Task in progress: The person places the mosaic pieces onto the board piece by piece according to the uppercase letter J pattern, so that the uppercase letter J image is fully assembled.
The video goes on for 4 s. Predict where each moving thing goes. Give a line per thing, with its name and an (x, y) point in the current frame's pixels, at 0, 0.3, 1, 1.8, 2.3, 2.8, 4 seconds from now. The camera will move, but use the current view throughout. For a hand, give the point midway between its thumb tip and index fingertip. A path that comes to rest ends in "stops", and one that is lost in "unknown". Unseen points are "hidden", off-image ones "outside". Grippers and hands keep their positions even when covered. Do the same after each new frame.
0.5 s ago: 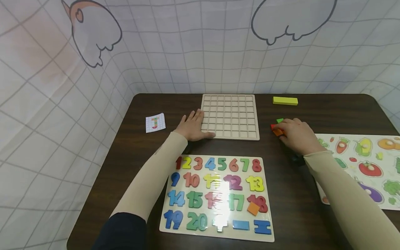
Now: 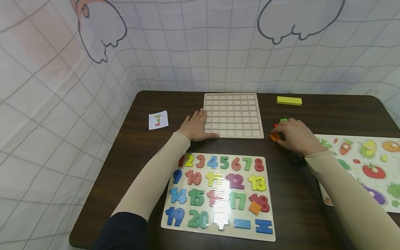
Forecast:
orange square tile: (274, 138) (272, 137) (272, 137) (258, 120) (236, 107) (226, 104) (224, 104)
right hand: (270, 137) (268, 138) (268, 137) (256, 121) (233, 109) (224, 105) (241, 105)

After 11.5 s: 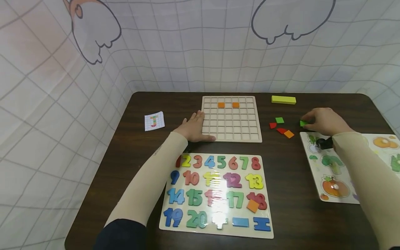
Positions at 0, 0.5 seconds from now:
green square tile: (303, 124) (280, 116)
right hand: (298, 124) (275, 117)

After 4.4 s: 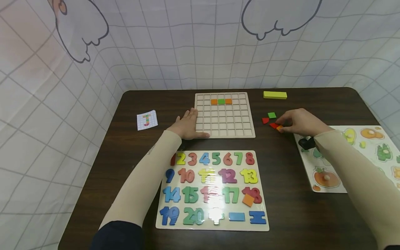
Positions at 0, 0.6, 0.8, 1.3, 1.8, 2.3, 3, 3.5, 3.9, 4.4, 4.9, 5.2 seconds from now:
orange square tile: (280, 129) (281, 131) (281, 130) (271, 124) (247, 116) (228, 109) (221, 108) stops
right hand: (274, 127) (276, 130) (277, 129) (267, 125) (244, 117) (227, 109) (219, 109) (226, 107) (245, 109) (261, 113) (268, 117) (266, 115)

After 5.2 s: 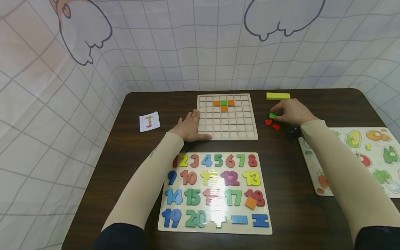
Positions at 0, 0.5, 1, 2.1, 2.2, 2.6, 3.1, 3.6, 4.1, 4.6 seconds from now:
green square tile: (272, 115) (246, 115) (227, 115) (223, 114) stops
orange square tile: (251, 203) (251, 203) (251, 203) (251, 203) (251, 203) (251, 203) (251, 203) (251, 203) (251, 203) (243, 190)
right hand: (268, 116) (244, 116) (226, 115) (227, 116) (230, 117) (245, 121) (250, 146) (247, 192) (246, 202) (238, 189)

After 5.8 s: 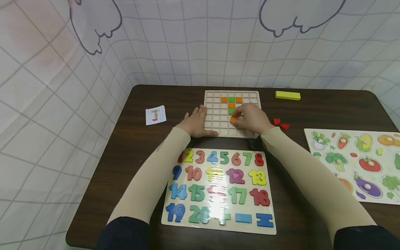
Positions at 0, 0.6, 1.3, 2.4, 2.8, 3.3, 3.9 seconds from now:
red quarter-circle tile: (276, 122) (276, 122) (276, 120) (252, 123) (235, 124) stops
right hand: (231, 121) (229, 119) (268, 120) (249, 123) (232, 125) (229, 125) (249, 122)

